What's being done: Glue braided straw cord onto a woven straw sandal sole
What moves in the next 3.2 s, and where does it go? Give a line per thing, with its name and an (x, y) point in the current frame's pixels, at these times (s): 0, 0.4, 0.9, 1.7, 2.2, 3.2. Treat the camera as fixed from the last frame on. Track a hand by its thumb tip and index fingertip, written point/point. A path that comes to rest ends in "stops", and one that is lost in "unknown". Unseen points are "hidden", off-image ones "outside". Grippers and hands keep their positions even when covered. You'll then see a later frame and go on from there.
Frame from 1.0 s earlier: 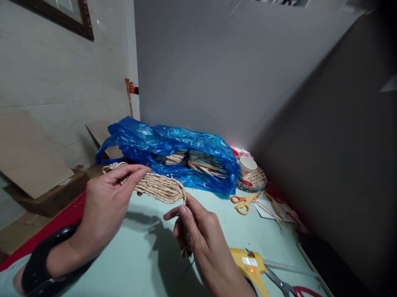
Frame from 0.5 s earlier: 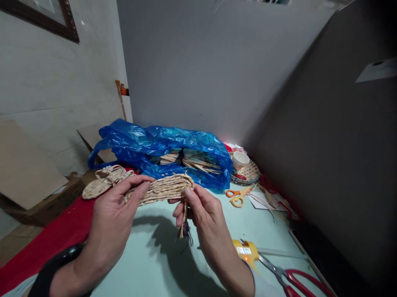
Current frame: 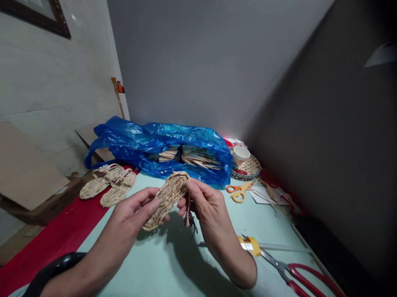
woven straw sandal sole: (166, 198) (164, 197) (168, 209) (171, 216) stops
braided straw cord with clipped end: (188, 205) (185, 200) (182, 208) hidden hidden (181, 215)
left hand: (168, 197)/(170, 194) (167, 195)/(166, 192) (175, 210)/(173, 208) (177, 217)/(166, 235) (175, 216)/(167, 235) (171, 211)/(165, 230)
right hand: (184, 177)/(178, 194) (178, 191)/(172, 179) (176, 193)/(167, 178) (177, 197)/(161, 192) (175, 197)/(162, 198) (174, 195)/(164, 190)

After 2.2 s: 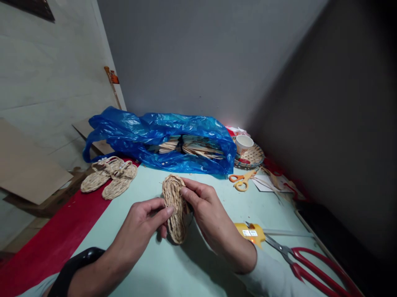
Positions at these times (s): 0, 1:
right hand: (177, 188)/(164, 188) (176, 186)/(166, 180)

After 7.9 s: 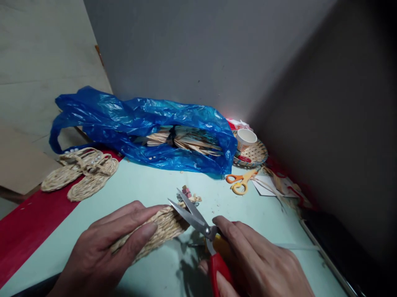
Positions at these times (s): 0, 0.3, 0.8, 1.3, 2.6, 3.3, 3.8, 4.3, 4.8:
woven straw sandal sole: (155, 229) (158, 231) (157, 224) (149, 234) (161, 236) (160, 224) (165, 234) (184, 219) (189, 241)
braided straw cord with clipped end: (192, 200) (194, 200) (183, 197) (170, 209) (155, 202) (142, 178) (144, 171) (137, 187) (138, 193)
large red-handled scissors: (210, 234) (206, 232) (221, 224) hidden (231, 217) (248, 203) (234, 224) (239, 216) (217, 223)
left hand: (154, 218)/(165, 210) (155, 217)/(168, 208) (151, 215)/(163, 207) (157, 218)/(171, 215) (161, 223)/(160, 215) (154, 201)/(149, 199) (152, 201)/(151, 196) (160, 208)/(171, 191) (213, 261)/(205, 236)
right hand: (219, 255)/(211, 223) (218, 253)/(212, 220) (230, 246)/(223, 216) unknown

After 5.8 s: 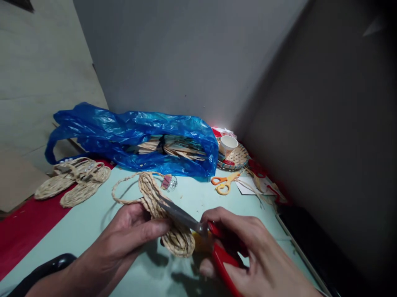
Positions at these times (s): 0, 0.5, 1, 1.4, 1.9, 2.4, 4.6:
woven straw sandal sole: (163, 214) (162, 212) (161, 213) (161, 207) (156, 197) (163, 206) hidden
braided straw cord with clipped end: (119, 182) (120, 182) (120, 180) (116, 181) (108, 177) (119, 179) hidden
large red-handled scissors: (205, 231) (202, 236) (201, 234) (211, 217) (209, 218) (203, 221) (247, 194)
left hand: (175, 215)/(172, 204) (178, 216)/(177, 209) (175, 218)/(176, 206) (177, 210)/(172, 200) (165, 193)/(158, 194) (165, 201)/(163, 197) unknown
right hand: (207, 253)/(208, 248) (213, 264)/(209, 263) (206, 254)/(210, 265) (202, 238)/(206, 237) (221, 230)/(209, 207) (217, 229)/(206, 214) (255, 202)/(253, 199)

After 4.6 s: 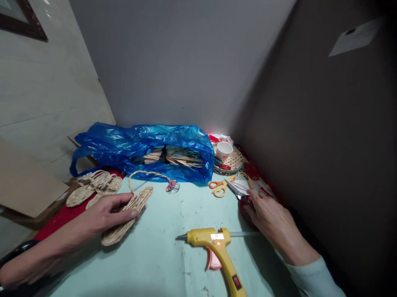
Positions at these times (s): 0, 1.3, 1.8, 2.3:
woven straw sandal sole: hidden (152, 210) (160, 221) (163, 233)
braided straw cord with clipped end: hidden (176, 179) (162, 186) (150, 193)
large red-handled scissors: (243, 196) hidden (233, 192) (233, 192)
right hand: (250, 203)/(248, 200) (193, 172)/(186, 176) (170, 176)/(160, 184) (158, 188)/(144, 187)

